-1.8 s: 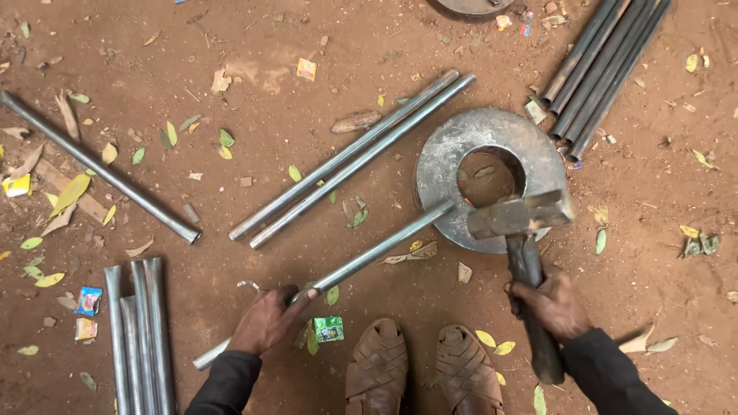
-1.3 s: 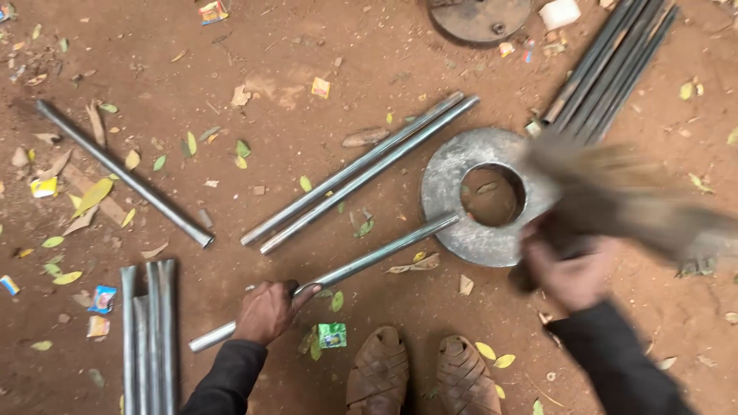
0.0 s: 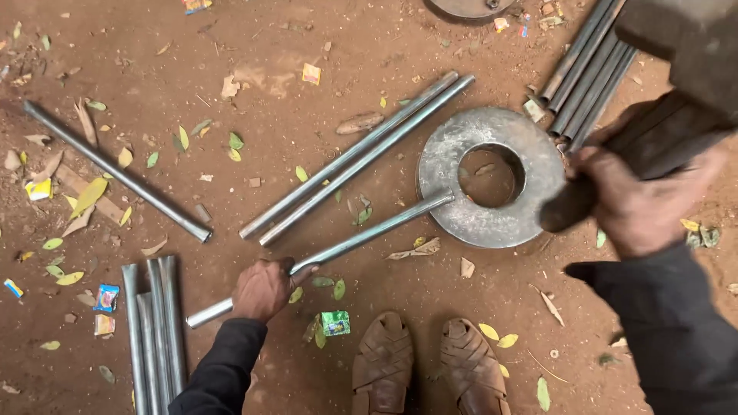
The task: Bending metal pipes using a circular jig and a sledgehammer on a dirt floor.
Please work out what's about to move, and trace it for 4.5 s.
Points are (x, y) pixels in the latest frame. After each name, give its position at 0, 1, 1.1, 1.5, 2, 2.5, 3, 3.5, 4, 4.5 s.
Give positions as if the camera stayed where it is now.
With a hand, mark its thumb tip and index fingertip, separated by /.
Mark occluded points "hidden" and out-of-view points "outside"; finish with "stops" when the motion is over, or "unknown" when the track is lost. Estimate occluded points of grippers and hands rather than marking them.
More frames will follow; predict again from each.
sledgehammer with dark handle: (663, 110) (510, 208) (529, 199) (515, 187) (520, 230) (581, 141) (515, 249) (536, 257) (539, 257) (519, 273)
shiny steel pipe: (323, 257) (317, 268) (318, 270) (317, 264) (309, 266) (311, 269) (312, 270) (321, 276) (315, 268) (318, 259)
left hand: (312, 271)/(290, 269) (312, 281)/(288, 283) (312, 281)/(288, 282) (310, 279)/(283, 287) (305, 279)/(278, 290) (305, 283)/(279, 289) (303, 285)/(282, 292) (308, 294)/(288, 292) (308, 283)/(285, 289) (311, 268)/(287, 275)
right hand: (585, 151)/(592, 153) (492, 241)/(495, 230) (507, 230)/(512, 222) (495, 225)/(500, 224) (504, 261)/(508, 259) (526, 199)/(534, 188) (500, 272)/(501, 276) (529, 275)/(544, 248) (546, 231)/(565, 205) (514, 294)/(504, 285)

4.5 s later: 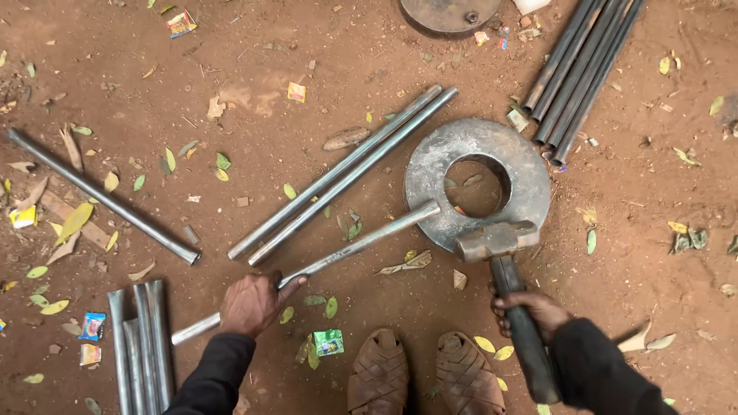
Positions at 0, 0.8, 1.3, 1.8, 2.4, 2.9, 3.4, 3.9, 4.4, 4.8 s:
sledgehammer with dark handle: (507, 279) (489, 225) (558, 175) (526, 186) (495, 246) (523, 238) (523, 238) (523, 238) (523, 238) (505, 243)
shiny steel pipe: (307, 272) (300, 268) (301, 270) (301, 272) (307, 277) (313, 285) (164, 216) (360, 258) (318, 288) (283, 291)
left hand: (300, 281)/(276, 290) (304, 281)/(275, 289) (299, 282)/(270, 292) (299, 287)/(270, 293) (303, 290)/(277, 298) (252, 305)/(243, 308) (295, 246)/(291, 244) (367, 273)/(365, 267) (343, 285)/(315, 293) (308, 291)/(281, 295)
right hand: (503, 300)/(494, 291) (482, 252)/(487, 239) (509, 212)/(513, 210) (503, 225)/(513, 210) (486, 268)/(488, 259) (524, 255)/(526, 243) (456, 246)/(462, 212) (419, 254)/(410, 226) (457, 253)/(461, 224) (490, 267)/(492, 266)

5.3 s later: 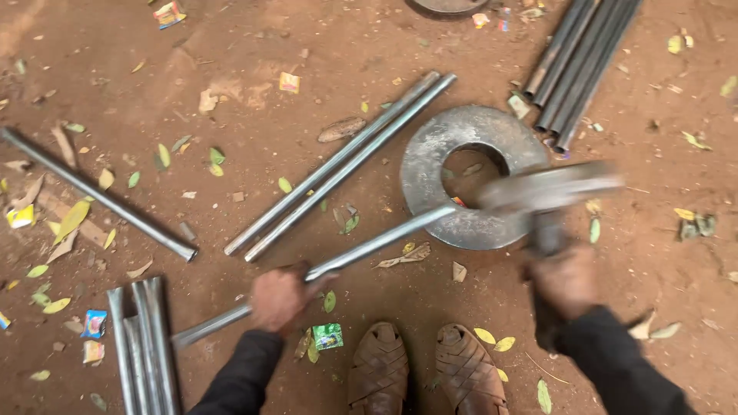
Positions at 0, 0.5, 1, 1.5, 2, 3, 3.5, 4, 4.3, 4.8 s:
sledgehammer with dark handle: (548, 225) (603, 215) (537, 243) (523, 237) (608, 215) (531, 258) (530, 259) (510, 239) (506, 236) (526, 241)
shiny steel pipe: (315, 273) (287, 279) (308, 279) (330, 277) (321, 277) (340, 248) (328, 240) (324, 233) (321, 235) (318, 236)
left hand: (328, 281)/(300, 278) (315, 278)/(289, 281) (335, 278)/(306, 281) (353, 269)/(329, 276) (348, 271)/(319, 285) (347, 244)/(328, 258) (353, 237)/(314, 252) (335, 234)/(305, 250) (333, 232)/(303, 256) (349, 229)/(312, 245)
right hand: (522, 258)/(530, 252) (563, 243)/(567, 239) (511, 273)/(523, 255) (506, 264)/(518, 246) (564, 246)/(576, 232) (511, 273)/(518, 276) (511, 274)/(518, 283) (499, 252)/(504, 255) (501, 254)/(499, 253) (522, 278)/(525, 264)

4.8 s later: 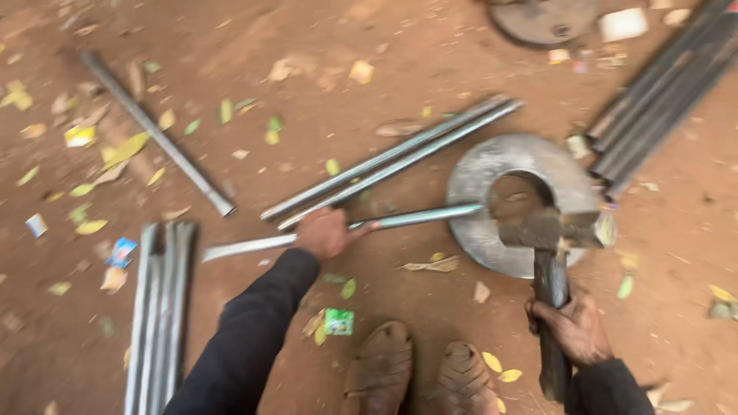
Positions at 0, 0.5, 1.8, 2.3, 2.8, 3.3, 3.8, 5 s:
sledgehammer with dark handle: (551, 267) (540, 238) (546, 213) (615, 164) (533, 244) (519, 255) (517, 239) (516, 223)
shiny steel pipe: (344, 231) (348, 233) (340, 228) (336, 232) (338, 224) (331, 231) (341, 213) (334, 228)
left hand: (375, 229)/(334, 238) (378, 229)/(338, 238) (375, 228)/(336, 233) (370, 230)/(331, 235) (364, 224)/(333, 225) (363, 233)/(333, 232) (361, 217)/(324, 222) (370, 227)/(331, 230)
right hand: (536, 308)/(540, 294) (525, 257)/(546, 241) (523, 234)/(537, 223) (556, 208)/(563, 206) (512, 279)/(522, 282) (511, 285)/(526, 268) (509, 272)/(524, 261) (499, 249)/(501, 252)

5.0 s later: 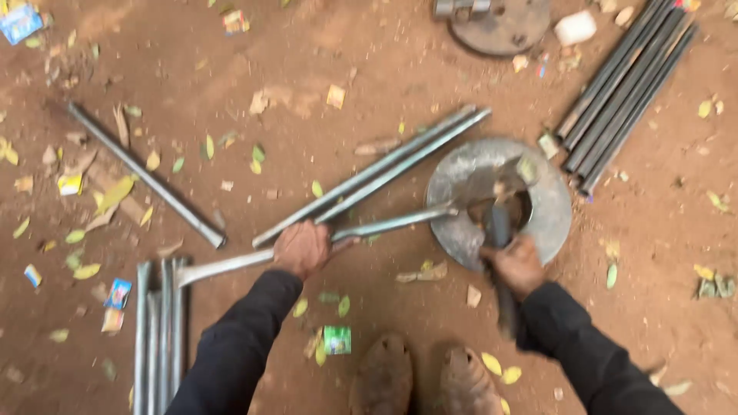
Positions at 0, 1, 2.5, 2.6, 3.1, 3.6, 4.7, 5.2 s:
sledgehammer with dark handle: (500, 225) (520, 276) (510, 260) (510, 262) (517, 276) (517, 268) (528, 217) (532, 219)
shiny steel pipe: (318, 242) (320, 249) (333, 248) (330, 248) (327, 256) (327, 254) (154, 144) (194, 106)
steel pipe with flattened ends: (145, 174) (145, 174) (145, 174) (145, 174) (145, 174) (145, 174) (145, 174) (120, 143)
left hand: (355, 239)/(316, 244) (339, 253)/(317, 245) (313, 269)/(306, 248) (315, 271)/(306, 247) (322, 274)/(311, 248) (316, 272)/(304, 250) (170, 157)/(159, 173) (211, 190)/(189, 203)
right hand: (485, 252)/(488, 255) (504, 297)/(505, 301) (498, 283)/(495, 288) (495, 286)/(494, 292) (500, 300)/(498, 302) (498, 293)/(500, 297) (514, 227)/(518, 225) (514, 221)/(519, 219)

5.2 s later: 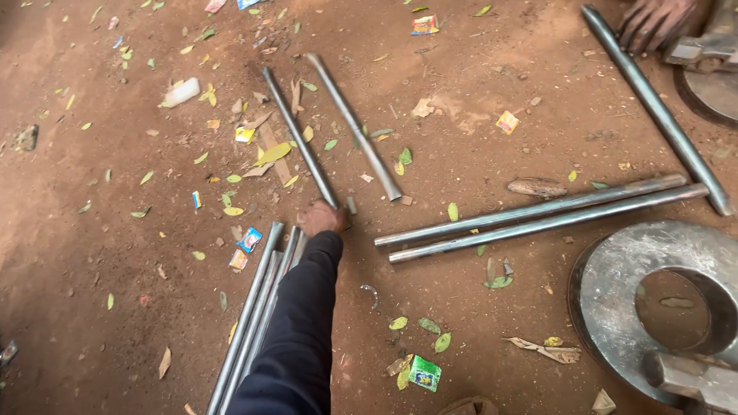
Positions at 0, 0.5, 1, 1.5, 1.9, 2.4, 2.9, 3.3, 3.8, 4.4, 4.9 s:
sledgehammer with dark handle: (706, 390) (697, 394) outside outside outside (699, 403) outside (688, 407) outside outside outside
steel pipe with flattened ends: (304, 146) (331, 125) (361, 124) (362, 138) stops
shiny steel pipe: (549, 224) (549, 224) (549, 224) (549, 236) (544, 244) (471, 327) (447, 324) stops
bunch of steel pipes with flattened ends: (256, 323) (256, 323) (256, 323) (256, 323) (256, 323) (256, 323) (256, 323) (256, 323) (238, 367) (228, 333) (236, 304)
left hand: (350, 204)/(327, 208) (369, 184)/(355, 187) (411, 208)/(395, 189) (502, 255)/(499, 226) (505, 252)/(491, 233) (449, 316)/(438, 300) (425, 319)/(416, 304) (296, 308)/(257, 293) (274, 365)/(233, 349) (255, 345)/(221, 337) (334, 300)/(311, 273)
right hand: (675, 379)/(682, 378) (645, 395)/(652, 394) outside outside outside outside outside outside (661, 410)/outside outside outside

